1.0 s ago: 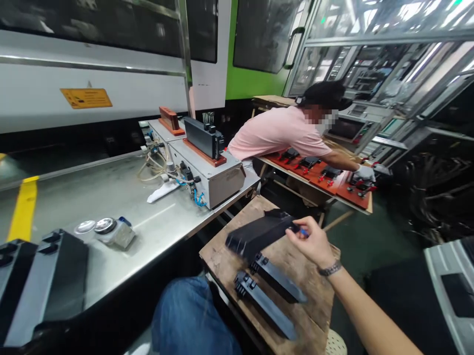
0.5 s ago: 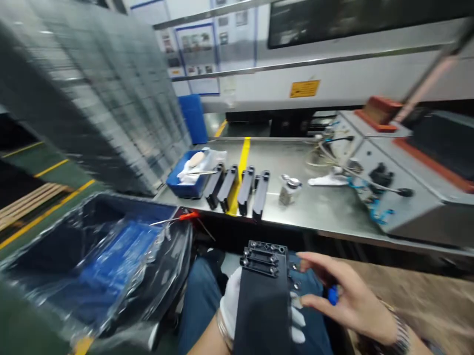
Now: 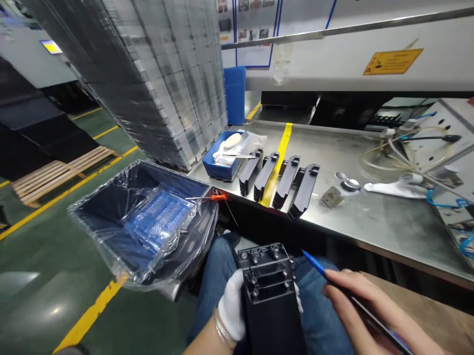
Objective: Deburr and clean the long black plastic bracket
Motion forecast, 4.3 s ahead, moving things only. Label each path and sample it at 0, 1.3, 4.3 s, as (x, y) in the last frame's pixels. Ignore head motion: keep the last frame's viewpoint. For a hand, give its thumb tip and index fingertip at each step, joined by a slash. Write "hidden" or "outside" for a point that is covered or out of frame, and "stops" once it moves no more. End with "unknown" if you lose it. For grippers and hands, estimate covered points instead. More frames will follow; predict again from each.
long black plastic bracket: (272, 308) (273, 314) (268, 320)
blue pen-shaped deburring tool: (354, 302) (311, 309) (329, 324)
left hand: (255, 268)/(294, 285) (263, 276)/(302, 301) (257, 262)/(296, 278)
right hand: (326, 293)/(317, 277) (291, 298)/(278, 290) (310, 313)/(301, 299)

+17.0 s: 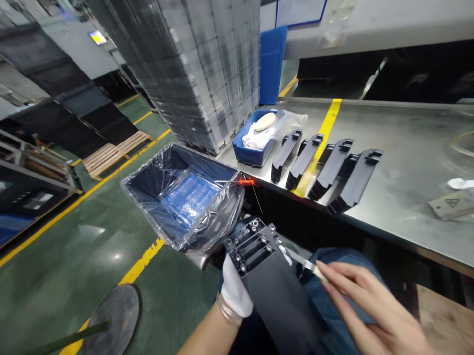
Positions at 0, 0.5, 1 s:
long black plastic bracket: hidden (276, 285) (280, 269)
thin metal scraper knife: (315, 270) (298, 260) (317, 255)
right hand: (332, 284)/(314, 267) (312, 274)/(297, 262) (329, 267)/(314, 254)

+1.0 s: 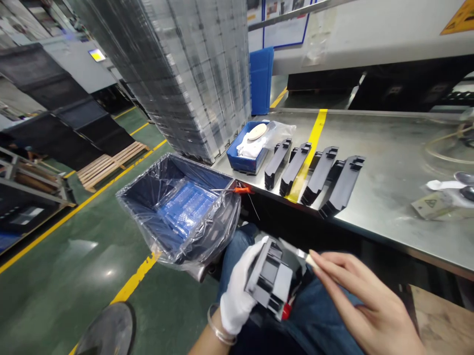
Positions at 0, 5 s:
thin metal scraper knife: (308, 259) (323, 259)

